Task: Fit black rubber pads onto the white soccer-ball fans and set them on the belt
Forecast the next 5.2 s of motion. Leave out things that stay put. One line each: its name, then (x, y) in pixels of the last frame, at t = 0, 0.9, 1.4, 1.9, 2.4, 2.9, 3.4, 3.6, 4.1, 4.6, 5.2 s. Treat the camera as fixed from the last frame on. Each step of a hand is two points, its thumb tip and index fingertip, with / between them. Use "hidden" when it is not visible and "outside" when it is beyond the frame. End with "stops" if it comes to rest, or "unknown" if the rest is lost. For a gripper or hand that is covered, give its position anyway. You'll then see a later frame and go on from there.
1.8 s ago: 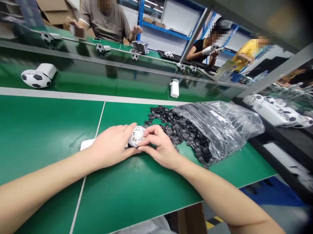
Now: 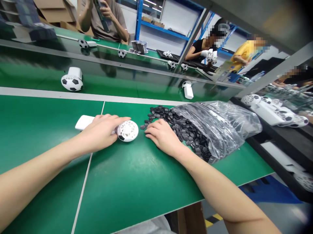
white soccer-ball handheld fan: (123, 131) (125, 134) (126, 135) (127, 136) (128, 136) (129, 139) (127, 137) (127, 137) (128, 135) (129, 136) (130, 138)
left hand: (116, 132)/(130, 120) (128, 146)/(132, 121) (134, 150)/(134, 124) (138, 152)/(134, 124) (139, 147)/(135, 128) (139, 156)/(137, 132) (133, 152)/(135, 126) (132, 150)/(137, 128) (134, 150)/(139, 130) (131, 152)/(141, 132) (141, 155)/(142, 134)
right hand: (145, 135)/(145, 134) (151, 133)/(151, 134) (151, 132)/(150, 133) (144, 139)/(143, 140) (138, 143)/(139, 142) (140, 131)/(136, 120) (155, 131)/(151, 127) (155, 129)/(152, 130) (149, 135)/(146, 131) (149, 132)/(145, 131) (141, 147)/(141, 147)

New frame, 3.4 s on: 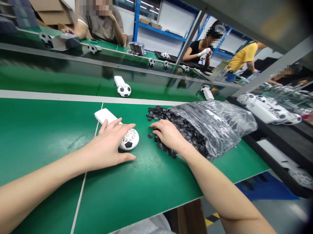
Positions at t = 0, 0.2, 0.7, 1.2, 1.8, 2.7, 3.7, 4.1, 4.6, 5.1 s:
left hand: (133, 152)/(134, 127) (131, 150)/(137, 129) (134, 151)/(138, 130) (131, 153)/(140, 132) (141, 155)/(141, 134) (139, 150)/(141, 140) (136, 150)/(140, 138) (136, 150)/(140, 137) (140, 155)/(142, 138) (129, 151)/(135, 134)
right hand: (154, 131)/(150, 128) (153, 130)/(151, 130) (148, 135)/(145, 131) (148, 133)/(144, 131) (140, 147)/(140, 147) (135, 149)/(143, 140) (136, 148)/(143, 139) (137, 147)/(143, 138) (144, 135)/(147, 131) (154, 130)/(151, 129)

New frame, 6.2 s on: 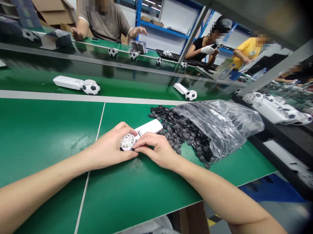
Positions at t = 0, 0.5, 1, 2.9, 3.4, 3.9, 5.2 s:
white soccer-ball handheld fan: (134, 138) (133, 137) (118, 114) (88, 58) (105, 79) stops
white soccer-ball handheld fan: hidden hidden hidden (6, 63) (6, 63) (35, 72) (135, 136)
left hand: (137, 152)/(136, 138) (132, 146)/(133, 136) (118, 124)/(115, 111) (91, 74)/(78, 62) (73, 76)/(65, 64) (51, 83)/(41, 76) (140, 153)/(141, 125)
right hand: (136, 148)/(133, 150) (136, 140)/(142, 139) (158, 126)/(155, 124) (150, 133)/(150, 132) unknown

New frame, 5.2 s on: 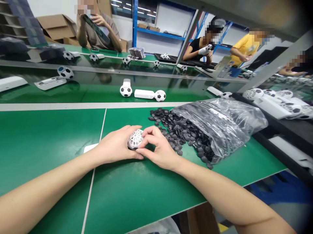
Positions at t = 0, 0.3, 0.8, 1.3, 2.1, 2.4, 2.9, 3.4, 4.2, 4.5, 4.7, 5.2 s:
white soccer-ball handheld fan: (134, 140) (134, 139) (137, 139) (135, 138) (132, 136) (132, 137) (132, 138) (138, 139) (134, 140) (133, 138) (129, 133) (123, 132)
left hand: (142, 156)/(142, 128) (142, 153)/(142, 130) (143, 149)/(141, 128) (128, 144)/(138, 126) (143, 150)/(139, 130) (143, 149)/(139, 132) (143, 148)/(139, 133) (142, 151)/(139, 135) (142, 156)/(141, 134) (138, 153)/(140, 133) (133, 147)/(137, 129) (128, 147)/(137, 130)
right hand: (138, 150)/(142, 150) (138, 150)/(141, 132) (137, 147)/(141, 130) (161, 125)/(161, 126) (140, 145)/(142, 145) (138, 146)/(142, 138) (137, 147)/(138, 132) (135, 150)/(138, 131) (155, 124)/(155, 122) (155, 124)/(153, 122) (152, 123)/(152, 121) (143, 129)/(140, 129)

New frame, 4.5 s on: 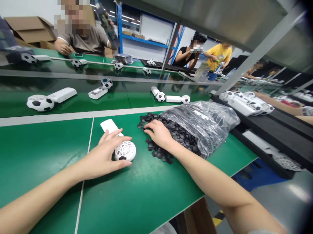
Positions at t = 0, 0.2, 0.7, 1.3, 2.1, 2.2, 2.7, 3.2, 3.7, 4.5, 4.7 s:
white soccer-ball handheld fan: (123, 148) (120, 144) (120, 142) (120, 143) (120, 141) (120, 142) (120, 141) (120, 139) (120, 142) stops
left hand: (130, 161)/(131, 140) (125, 155)/(128, 137) (119, 157)/(128, 137) (117, 156)/(129, 138) (126, 154)/(129, 140) (126, 154)/(129, 140) (129, 150)/(127, 139) (121, 151)/(123, 136) (113, 157)/(122, 143) stops
right hand: (145, 129)/(144, 128) (142, 128)/(142, 127) (133, 136)/(130, 136) (132, 140)/(131, 142) (123, 150)/(131, 145) (122, 151)/(132, 143) (149, 138)/(149, 138) (150, 140)/(146, 141) (134, 140)/(130, 141) (124, 148)/(124, 148) (122, 150)/(124, 148)

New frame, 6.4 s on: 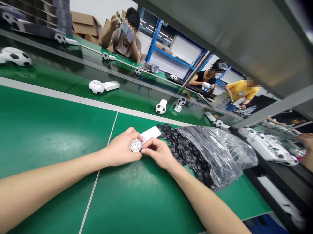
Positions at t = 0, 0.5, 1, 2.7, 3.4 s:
white soccer-ball handheld fan: (140, 142) (142, 136) (126, 127) (171, 107) (171, 107)
white soccer-ball handheld fan: (102, 86) (102, 86) (102, 86) (139, 165) (151, 153)
left hand: (140, 153)/(142, 144) (137, 153)/(141, 148) (135, 154)/(140, 148) (119, 170)/(137, 156) (148, 161)/(146, 141)
right hand: (140, 151)/(143, 150) (137, 152)/(142, 151) (137, 151)/(143, 147) (158, 139)/(157, 136) (155, 140)/(156, 138)

